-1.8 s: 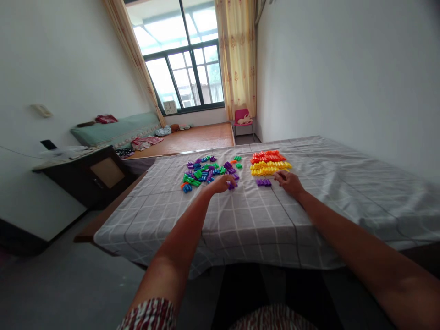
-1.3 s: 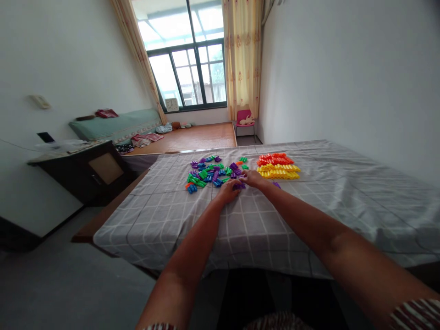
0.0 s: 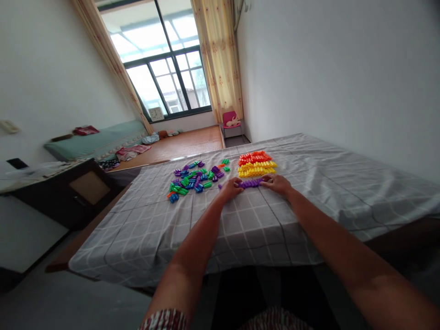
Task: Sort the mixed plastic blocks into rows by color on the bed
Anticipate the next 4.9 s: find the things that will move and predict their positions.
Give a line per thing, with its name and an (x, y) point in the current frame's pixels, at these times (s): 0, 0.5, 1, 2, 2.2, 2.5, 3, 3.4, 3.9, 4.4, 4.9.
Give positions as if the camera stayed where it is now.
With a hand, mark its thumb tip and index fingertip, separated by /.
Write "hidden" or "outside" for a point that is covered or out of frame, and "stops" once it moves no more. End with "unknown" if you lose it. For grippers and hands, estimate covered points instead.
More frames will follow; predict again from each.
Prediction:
purple plastic block: (219, 174) (219, 174) (219, 174) (225, 174) (250, 172) (273, 182) (272, 180) (272, 182) (275, 182) stops
purple plastic block: (215, 170) (215, 170) (216, 172) (213, 178) (223, 178) (236, 185) (235, 185) (234, 186) (240, 187) stops
left hand: (243, 191)/(242, 183) (243, 187)/(242, 180) (216, 176)/(219, 170) (215, 180)/(214, 173) (226, 180)/(226, 174) (239, 184)/(238, 181) (235, 190)/(236, 183) (236, 192)/(235, 184) (243, 190)/(240, 183) (201, 180)/(200, 177) (209, 179)/(210, 178)
right hand: (261, 183)/(263, 180) (268, 177)/(269, 177) (270, 176)/(269, 175) (227, 178)/(224, 175) (252, 176)/(248, 170) (277, 186)/(272, 180) (276, 184)/(269, 180) (275, 185)/(271, 180) (278, 181)/(277, 180) (286, 174)/(285, 175) (286, 177)/(284, 176)

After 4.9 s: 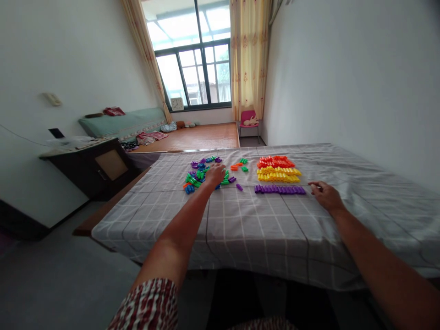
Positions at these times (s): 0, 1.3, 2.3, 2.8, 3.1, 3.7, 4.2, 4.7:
bunch of purple plastic blocks: hidden (202, 164) (201, 159) (207, 164) (212, 167) (224, 176) (236, 193) (235, 190)
left hand: (227, 174)/(228, 174) (207, 165)/(208, 165) (202, 158)/(202, 160) unknown
right hand: (312, 187)/(309, 185) (312, 190)/(309, 187) (315, 189)/(314, 187) (315, 189)/(313, 187) (314, 188)/(310, 187) (300, 182)/(293, 179) (242, 201)/(239, 194) (245, 192)/(239, 186)

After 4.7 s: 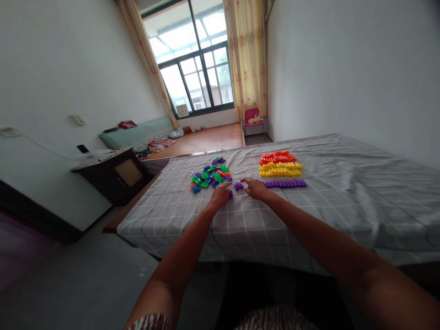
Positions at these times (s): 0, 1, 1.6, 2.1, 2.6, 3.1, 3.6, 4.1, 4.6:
bunch of purple plastic blocks: (238, 187) (266, 179) (271, 180) stops
left hand: (228, 190)/(233, 183) (260, 178)/(264, 174) (266, 185)/(268, 180) (262, 182)/(263, 177) (196, 172)/(197, 170) (199, 174)/(198, 171) (229, 180)/(232, 177) (226, 181)/(227, 180) (226, 182)/(225, 179)
right hand: (246, 188)/(241, 183) (274, 183)/(273, 176) (276, 183)/(274, 176) (279, 177)/(279, 171) (292, 172)/(288, 167) (296, 172)/(291, 168) (296, 174)/(291, 169) (294, 175)/(287, 170) (292, 175)/(286, 171)

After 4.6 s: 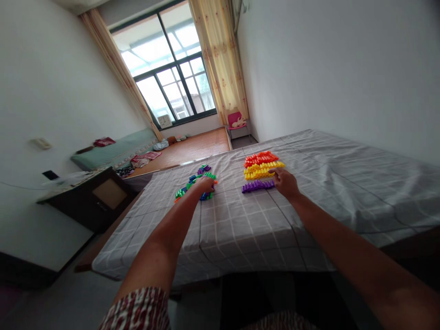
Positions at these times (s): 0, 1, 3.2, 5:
purple plastic block: (212, 186) (252, 178) (253, 182) (253, 182)
left hand: (213, 192)/(212, 188) (255, 174)/(254, 174) (204, 187)/(206, 182) (199, 171)/(198, 171)
right hand: (275, 176)/(269, 172) (272, 178)/(269, 175) (288, 175)/(284, 171) (287, 175)/(283, 172)

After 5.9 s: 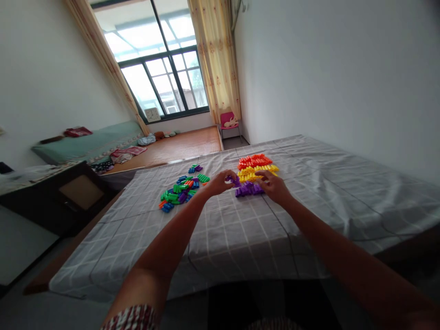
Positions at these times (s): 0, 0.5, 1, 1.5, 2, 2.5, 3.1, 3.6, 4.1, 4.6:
purple plastic block: (234, 180) (253, 183) (253, 185) (248, 181) (246, 177) (254, 183) (249, 189) hidden hidden hidden
purple plastic block: hidden hidden hidden hidden hidden hidden hidden (196, 187) (193, 184) (231, 170)
left hand: (233, 185)/(236, 182) (250, 185)/(257, 179) (254, 192)/(255, 182) (244, 184)/(250, 181) (246, 182)/(248, 180) (255, 189)/(258, 183) (201, 183)/(203, 182) (188, 199)/(194, 193) (182, 188)/(183, 183) (188, 188)/(189, 184)
right hand: (259, 181)/(256, 176) (279, 178)/(279, 177) (282, 182)/(283, 184) (284, 179)/(282, 180) (284, 180)/(282, 181) (284, 181)/(282, 182) (267, 182)/(266, 181) (201, 185)/(196, 182) (198, 185)/(195, 183) (231, 172)/(232, 168)

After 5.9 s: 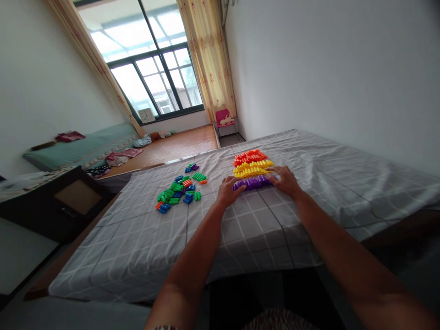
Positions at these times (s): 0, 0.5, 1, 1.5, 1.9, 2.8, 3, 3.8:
purple plastic block: (196, 168) (196, 168) (196, 168) (196, 168) (195, 169) (218, 169) (252, 166) (274, 174)
purple plastic block: hidden hidden hidden hidden (180, 191) (171, 185) (193, 180) (232, 186)
left hand: (244, 187)/(242, 180) (245, 186)/(244, 180) (196, 186)/(198, 191) (184, 191)/(185, 189) (182, 192)/(186, 190) (176, 189)/(174, 179) (196, 186)/(196, 175) (237, 190)/(236, 182)
right hand: (268, 175)/(266, 171) (266, 179)/(264, 174) (271, 173)/(268, 169) (207, 175)/(203, 173) (195, 171)/(193, 166) (220, 172)/(220, 165) (250, 168)/(252, 163) (272, 171)/(278, 172)

